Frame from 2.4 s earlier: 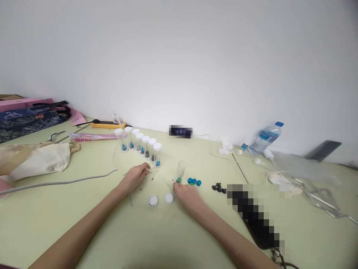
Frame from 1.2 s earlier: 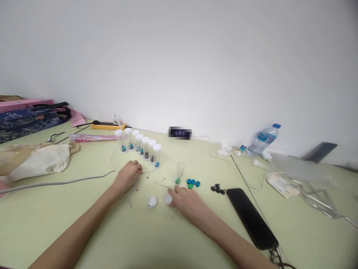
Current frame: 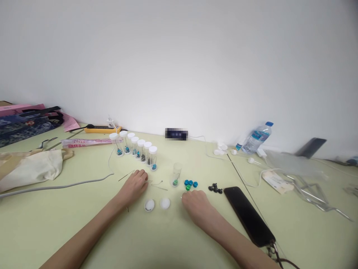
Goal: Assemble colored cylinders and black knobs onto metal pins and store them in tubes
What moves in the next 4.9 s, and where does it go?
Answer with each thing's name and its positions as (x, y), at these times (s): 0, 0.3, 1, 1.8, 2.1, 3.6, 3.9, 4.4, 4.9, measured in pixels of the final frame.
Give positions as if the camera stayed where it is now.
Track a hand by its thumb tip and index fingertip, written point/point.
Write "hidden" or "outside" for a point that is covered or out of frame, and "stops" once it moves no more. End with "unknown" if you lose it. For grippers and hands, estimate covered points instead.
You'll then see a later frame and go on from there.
black knob: hidden hidden hidden hidden hidden (209, 187) (210, 187) (196, 194) (193, 196)
metal pin with dark tip: (159, 183) (159, 183) (173, 176) (192, 167) (190, 190) (180, 205) stops
left hand: (146, 181)/(147, 184) (147, 180)/(147, 186) (158, 189)/(162, 188) (177, 175)/(177, 158) (159, 173)/(165, 163) (152, 186)/(153, 191) (151, 188)/(152, 192) (157, 181)/(156, 185) (179, 177)/(178, 172)
right hand: (198, 209)/(191, 213) (198, 210)/(191, 214) (172, 194)/(178, 194) (202, 164)/(200, 172) (196, 181)/(201, 193) (219, 180)/(217, 176) (211, 185)/(211, 189) (200, 192)/(198, 196) (196, 191)/(197, 196)

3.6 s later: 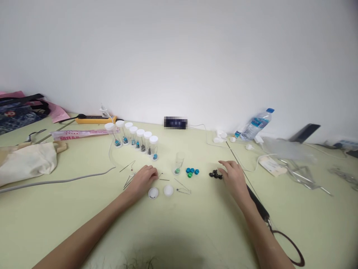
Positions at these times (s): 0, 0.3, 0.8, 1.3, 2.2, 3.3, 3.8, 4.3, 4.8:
clear tube with green piece: (178, 164) (178, 164) (178, 164) (177, 162) (162, 158) (175, 166) (173, 166) (169, 164) (162, 157)
white tube cap: hidden hidden hidden hidden (233, 142) (190, 155) (189, 157) (180, 154) (162, 146)
black knob: (211, 174) (211, 174) (198, 181) stops
left hand: (155, 176)/(156, 181) (154, 177)/(155, 181) (160, 171)/(159, 174) (182, 166)/(181, 162) (166, 164)/(165, 160) (176, 169)/(177, 154) (175, 170)/(177, 154) (174, 173)/(175, 159) (152, 172)/(158, 171)
right hand: (221, 167)/(219, 163) (213, 172)/(213, 176) (202, 180)/(201, 183) (199, 179)/(199, 182) (230, 144)/(230, 143) (193, 157)/(186, 148) (192, 160)/(185, 151) (178, 163)/(175, 144) (160, 156)/(159, 140)

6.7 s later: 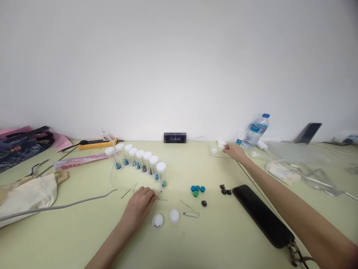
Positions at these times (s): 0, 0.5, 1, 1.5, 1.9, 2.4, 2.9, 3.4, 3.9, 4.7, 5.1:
white cap holding small dark parts: (158, 220) (157, 218) (157, 218) (161, 230) stops
white tube cap: (223, 148) (175, 198) (166, 210) (164, 207) (171, 198) (174, 182) (174, 182) (174, 182) (174, 182) (168, 188) (165, 191)
empty clear tube: hidden hidden hidden hidden hidden (213, 151) (213, 151) (213, 151) (186, 182) stops
left hand: (155, 195)/(153, 202) (155, 231)/(158, 222) (152, 227)/(156, 220) (156, 237)/(160, 226) (149, 200)/(157, 196) (144, 203)/(148, 207) (139, 200)/(143, 206) (133, 193)/(139, 196) (136, 199)/(139, 203) (153, 199)/(153, 206) (149, 196)/(150, 203)
right hand: (222, 149)/(223, 147) (178, 203)/(172, 195) (176, 204)/(169, 201) (172, 220)/(166, 215) (175, 212)/(172, 206) (184, 183)/(182, 178) (218, 151)/(220, 148) (211, 144)/(214, 142) (187, 192)/(185, 186) (179, 195)/(170, 191) (177, 210)/(166, 207)

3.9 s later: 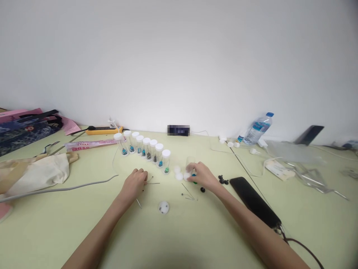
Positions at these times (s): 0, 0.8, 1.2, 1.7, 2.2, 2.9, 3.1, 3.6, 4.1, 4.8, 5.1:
white tube cap: (177, 170) (171, 174) (168, 176) (168, 180) (166, 175) (167, 186) stops
green cylinder: (195, 182) (195, 182) (195, 182) (195, 182) (195, 182) (195, 182) (195, 182) (195, 182) (195, 182) (197, 186) (181, 205)
metal pin with dark tip: (187, 197) (187, 197) (187, 197) (187, 197) (187, 197) (187, 197) (187, 196) (188, 194) (214, 170) (217, 171) (209, 181)
left hand: (141, 181)/(144, 185) (158, 182)/(157, 188) (154, 179)/(155, 186) (165, 183)/(169, 178) (165, 178)/(167, 179) (166, 189)/(167, 184) (163, 182)/(164, 181) (153, 174)/(154, 177) (182, 190)/(181, 191) (198, 189)/(196, 189) (180, 206)/(183, 207)
right hand: (188, 179)/(187, 174) (181, 181)/(173, 177) (179, 193)/(169, 190) (191, 194)/(191, 194) (197, 196)/(191, 198) (190, 190)/(189, 192) (195, 190)/(189, 191) (193, 186)/(190, 188) (216, 169)/(215, 172) (220, 170)/(219, 170) (210, 177)/(210, 181)

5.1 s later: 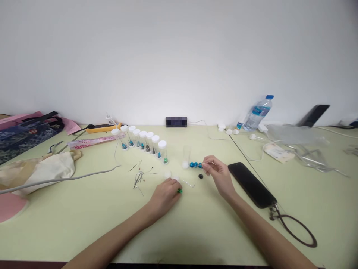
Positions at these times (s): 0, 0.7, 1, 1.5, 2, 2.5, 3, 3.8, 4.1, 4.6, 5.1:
clear tube with green piece: (164, 154) (164, 154) (164, 154) (164, 154) (162, 154) (149, 140) (151, 163) (152, 167) (149, 166) (151, 165) (154, 163)
white tube cap: (162, 143) (162, 143) (162, 143) (162, 143) (162, 143) (137, 128) (155, 139) (161, 144) (160, 144) (164, 146) (161, 149)
metal pin with dark tip: (204, 166) (182, 184) (182, 183) stops
small metal hex key: (189, 184) (189, 184) (189, 184) (189, 184) (188, 170) (186, 153) (163, 141) hidden hidden hidden hidden
left hand: (178, 191)/(181, 193) (177, 190)/(178, 191) (177, 189)/(178, 191) (158, 161)/(159, 160) (158, 143)/(156, 139) (140, 127)/(141, 125) (158, 136)/(163, 142) (162, 141)/(171, 156) (155, 139)/(172, 148) (172, 160)/(174, 143) (176, 164)/(176, 144)
right hand: (204, 163)/(205, 166) (187, 179)/(186, 184) (185, 180)/(183, 186) (189, 174)/(185, 175) (200, 185)/(190, 186) (189, 157)/(190, 160) (167, 138)/(169, 139) (164, 145)/(156, 143) (165, 149)/(159, 143) (173, 149)/(165, 143) (172, 154)/(163, 149)

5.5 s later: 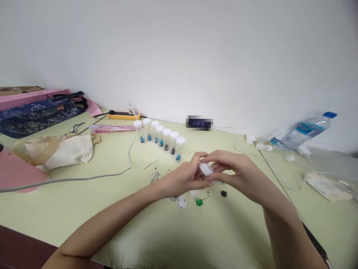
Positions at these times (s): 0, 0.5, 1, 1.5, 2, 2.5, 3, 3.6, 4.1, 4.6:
clear tube with green piece: (190, 182) (143, 134) (146, 139) stops
white tube cap: (206, 170) (144, 120) (144, 128) stops
clear tube with blue piece: (180, 151) (180, 151) (180, 151) (180, 151) (188, 155) (178, 169) (175, 176) (144, 132) (162, 146) (189, 167)
white tube cap: (181, 140) (181, 140) (181, 140) (181, 140) (183, 136) (185, 141) (210, 153) (190, 173) (177, 186) (233, 170)
left hand: (215, 184)/(215, 162) (150, 124)/(148, 118) (146, 130)/(144, 128) (179, 146)/(179, 134) (188, 142)/(187, 136) (182, 133)/(194, 145) (198, 158)/(200, 163) (157, 117)/(150, 117) (169, 132)/(174, 131) (202, 185)/(208, 171)
right hand: (209, 173)/(199, 165) (219, 161)/(212, 145) (209, 178)/(199, 159) (209, 183)/(198, 167) (217, 166)/(206, 158) (214, 163)/(204, 152) (211, 155)/(206, 148) (160, 195)/(157, 196) (172, 185)/(170, 191) (213, 162)/(209, 166)

